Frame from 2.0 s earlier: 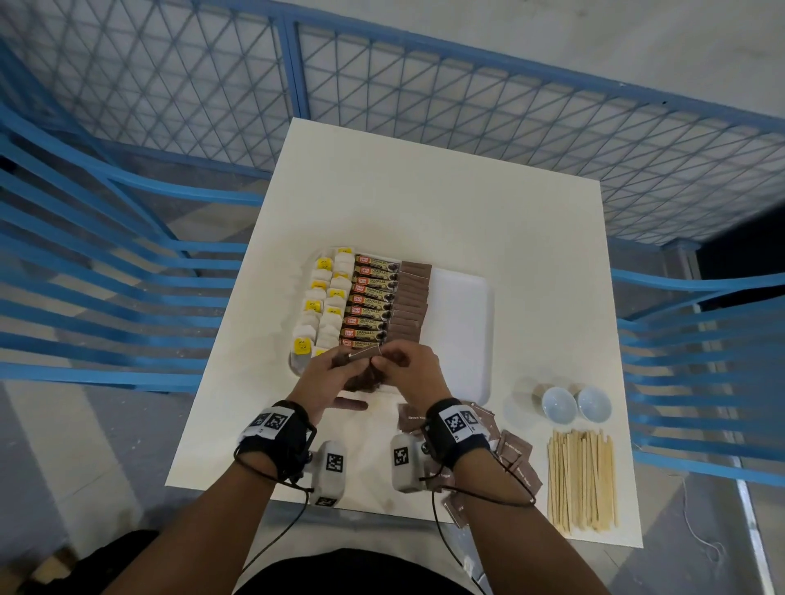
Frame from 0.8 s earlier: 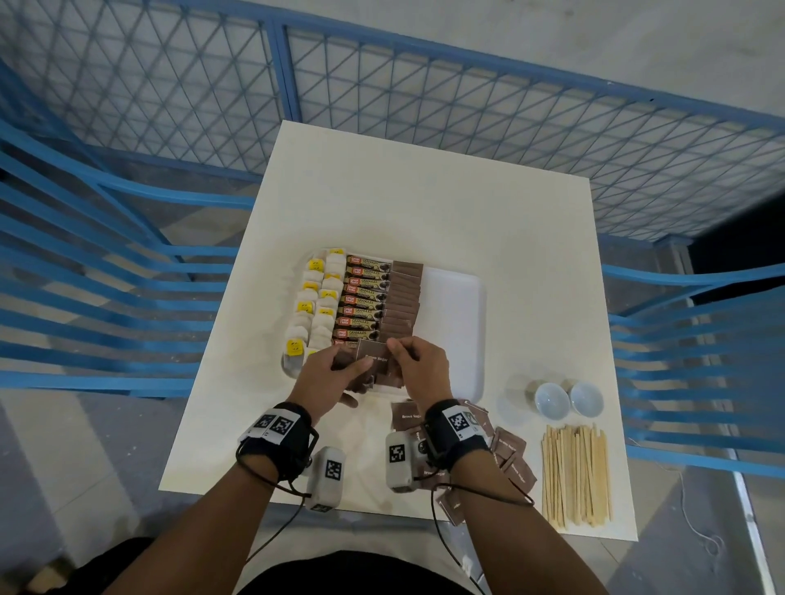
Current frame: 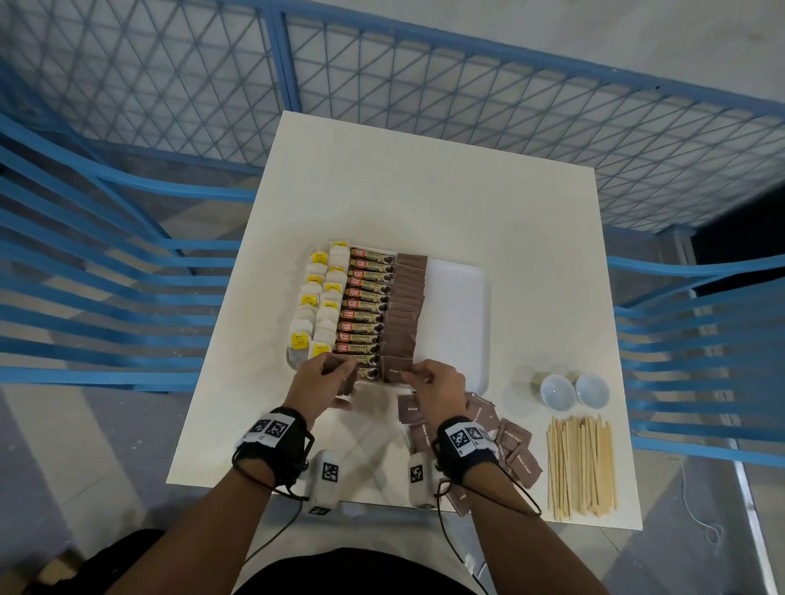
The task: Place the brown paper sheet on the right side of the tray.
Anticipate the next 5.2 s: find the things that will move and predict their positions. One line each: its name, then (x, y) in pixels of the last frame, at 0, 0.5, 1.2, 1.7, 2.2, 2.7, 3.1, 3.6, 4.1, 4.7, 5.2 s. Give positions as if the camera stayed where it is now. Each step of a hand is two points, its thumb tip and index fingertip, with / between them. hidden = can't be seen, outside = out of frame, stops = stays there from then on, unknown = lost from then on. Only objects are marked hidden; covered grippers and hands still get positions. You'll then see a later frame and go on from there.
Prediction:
brown paper packet: hidden hidden (382, 336) (404, 324) (421, 313) (440, 269) stops
brown paper packet: hidden hidden hidden hidden hidden (384, 294) (384, 292) (385, 291) (397, 293) (407, 292) (411, 291)
left hand: (352, 363)/(353, 364) (342, 377)/(352, 364) (381, 342)/(379, 339) (397, 314)/(402, 326) (410, 324)/(408, 323) (387, 300)/(397, 293) (383, 297)/(393, 290) (387, 295)/(395, 286) (407, 299)/(402, 292) (411, 299)/(411, 297) (406, 302)/(407, 300)
right hand: (405, 373)/(408, 373) (399, 378)/(410, 374) (389, 339)/(394, 341) (415, 317)/(419, 327) (421, 325)/(428, 331) (443, 272)/(446, 274) (448, 271)/(451, 273) (454, 266)/(460, 266) (412, 288)/(415, 288) (424, 282)/(424, 285) (425, 290)/(428, 293)

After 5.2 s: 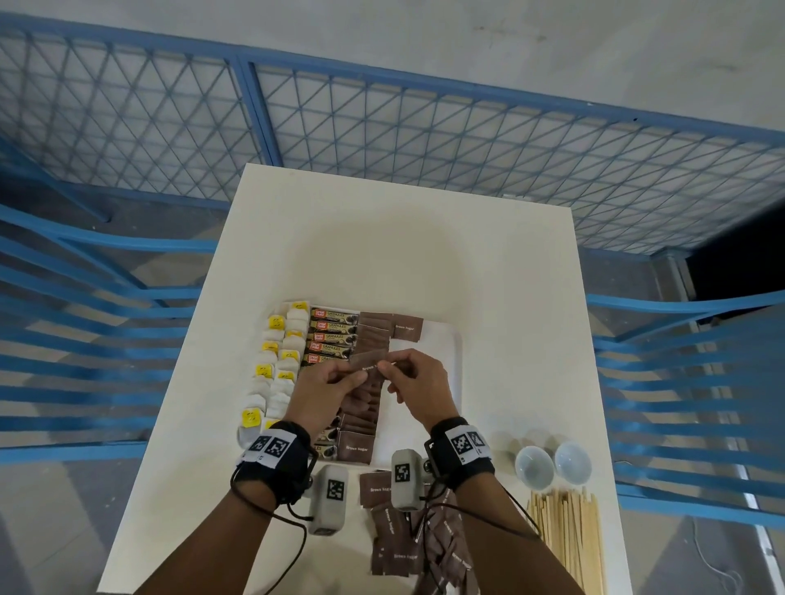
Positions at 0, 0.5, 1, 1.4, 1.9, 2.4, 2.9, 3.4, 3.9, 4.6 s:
brown paper packet: (369, 361) (411, 337) (407, 334) stops
bunch of brown paper packets: hidden hidden hidden hidden (419, 499) (424, 505) (423, 503) (420, 503) (419, 458) (390, 413)
left hand: (361, 377)/(363, 373) (346, 366)/(353, 373) (345, 367)/(349, 374) (346, 371)/(351, 377) (383, 476)/(380, 467) (386, 541)/(380, 483) (378, 526)/(378, 485) (374, 515)/(370, 490) (378, 454)/(375, 440) (383, 398)/(395, 391)
right hand: (382, 362)/(387, 364) (419, 339)/(425, 341) (411, 338)/(421, 339) (420, 337)/(424, 341) (420, 437)/(420, 438) (426, 542)/(450, 479) (420, 535)/(436, 488) (429, 532)/(426, 513) (421, 450)/(426, 441) (384, 406)/(397, 384)

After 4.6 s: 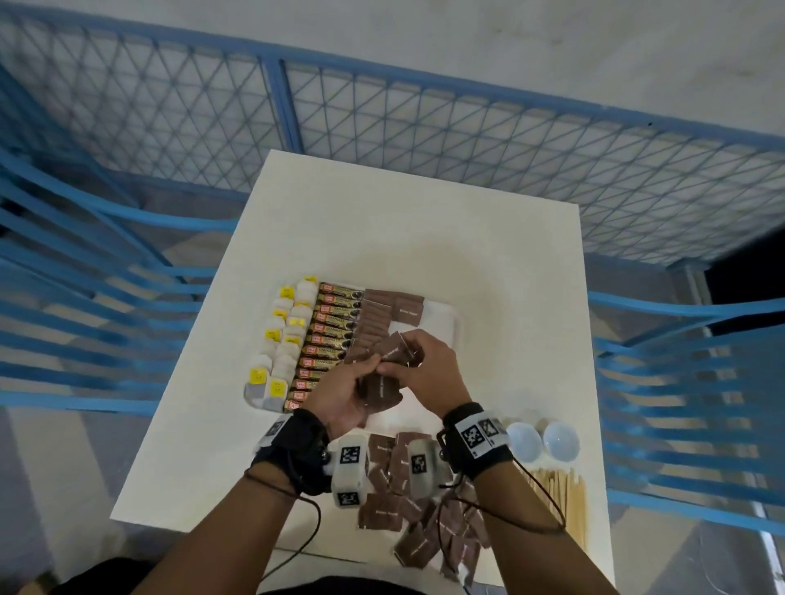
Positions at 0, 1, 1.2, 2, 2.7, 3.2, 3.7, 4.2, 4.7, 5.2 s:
bunch of brown paper packets: (385, 372) (370, 351) (371, 350) (369, 357) (355, 351) (349, 346) (348, 347) (351, 341) (343, 346) (347, 347)
brown paper packet: hidden hidden hidden (391, 335) (409, 309) stops
left hand: (380, 359)/(392, 356) (384, 336)/(386, 336) (378, 329)/(381, 331) (382, 338)/(385, 340) (364, 330)/(369, 344) (357, 325)/(364, 338) (353, 350)/(362, 337) (365, 335)/(365, 329) (354, 340)/(359, 335) (360, 337)/(359, 339)
right hand: (380, 365)/(393, 347) (390, 337)/(390, 337) (399, 333)/(394, 337) (396, 339)/(397, 347) (416, 314)/(419, 317) (413, 322)/(418, 323) (413, 317)/(423, 324) (372, 334)/(372, 338) (366, 347)/(375, 343) (380, 339)/(378, 338)

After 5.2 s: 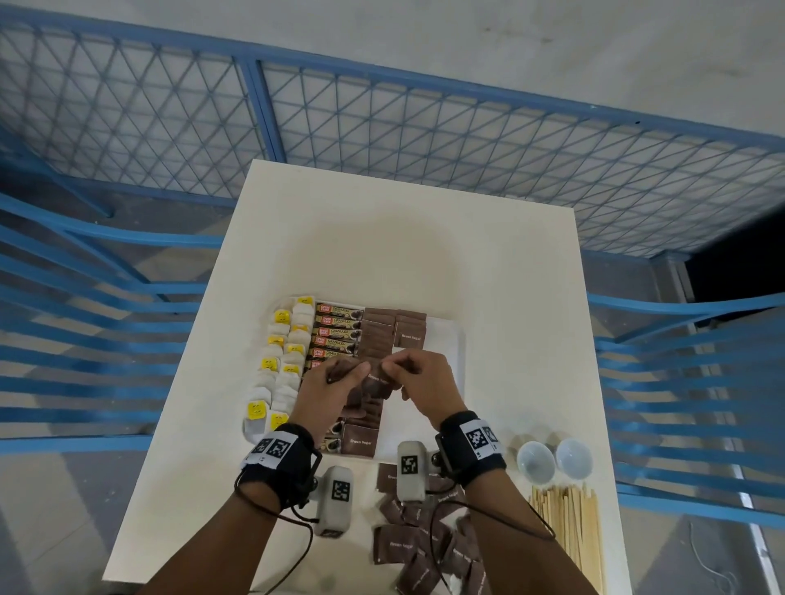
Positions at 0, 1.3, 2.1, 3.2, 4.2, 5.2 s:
brown paper packet: (378, 372) (415, 339) stops
left hand: (366, 367)/(365, 368) (365, 353)/(364, 365) (352, 384)/(364, 363) (365, 371)/(366, 370) (375, 370)/(369, 375) (369, 360)/(370, 369)
right hand: (387, 367)/(385, 366) (418, 345)/(426, 352) (416, 345)/(428, 346) (374, 372)/(378, 372) (389, 352)/(389, 359) (392, 361)/(397, 363)

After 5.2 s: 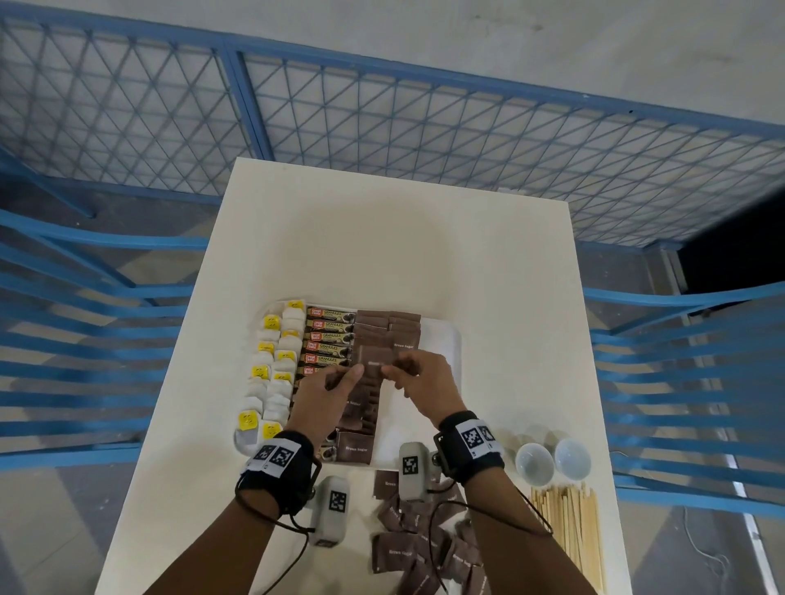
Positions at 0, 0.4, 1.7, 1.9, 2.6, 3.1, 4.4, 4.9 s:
bunch of brown paper packets: (346, 384) (340, 395) (343, 392) (340, 392) (337, 395) (335, 394) (346, 390) (346, 404)
brown paper packet: (375, 362) (407, 351) (403, 353) (403, 353) (403, 353) hidden hidden hidden
brown paper packet: hidden hidden (361, 386) (361, 387) (364, 381) (402, 357) stops
left hand: (362, 367)/(364, 376) (351, 387)/(352, 380) (354, 386)/(354, 380) (350, 381)/(349, 384) (355, 399)/(349, 389) (337, 393)/(343, 385) (351, 396)/(358, 380) (345, 380)/(355, 388)
right hand: (386, 367)/(391, 368) (410, 355)/(417, 355) (364, 385)/(370, 385) (371, 378)/(371, 381) (371, 393)/(377, 392) (412, 369)/(416, 367) (381, 368)/(381, 371) (362, 388)/(364, 391)

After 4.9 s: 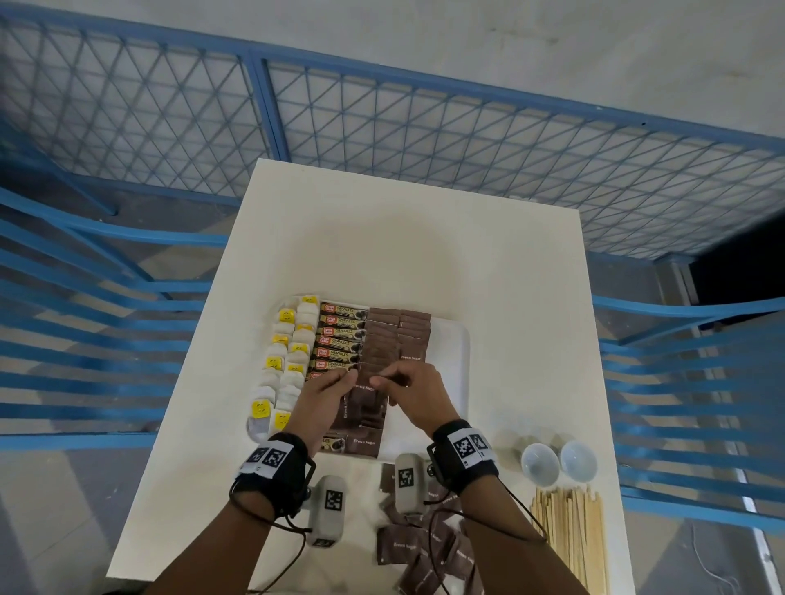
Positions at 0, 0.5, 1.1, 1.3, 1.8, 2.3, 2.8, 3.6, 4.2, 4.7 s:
brown paper packet: (367, 388) (371, 384) (374, 378) (376, 378) (413, 364) (411, 361) (412, 357) (412, 357) (412, 357) hidden
brown paper packet: hidden hidden hidden hidden hidden hidden (360, 391) (369, 379) (373, 375) (413, 371)
left hand: (356, 372)/(366, 380) (359, 391)/(367, 394) (361, 376)/(364, 377) (358, 372)/(361, 377) (345, 400)/(353, 380) (347, 400)/(358, 385) (347, 405)/(357, 376) (361, 381)/(363, 380) (362, 394)/(366, 397) (359, 398)/(362, 399)
right hand: (373, 380)/(375, 383) (386, 370)/(381, 379) (383, 381)/(383, 393) (380, 383)/(381, 387) (416, 370)/(424, 373) (411, 367)/(425, 364) (377, 381)/(383, 375) (375, 381)/(380, 387) (387, 373)/(389, 379) (415, 377)/(421, 382)

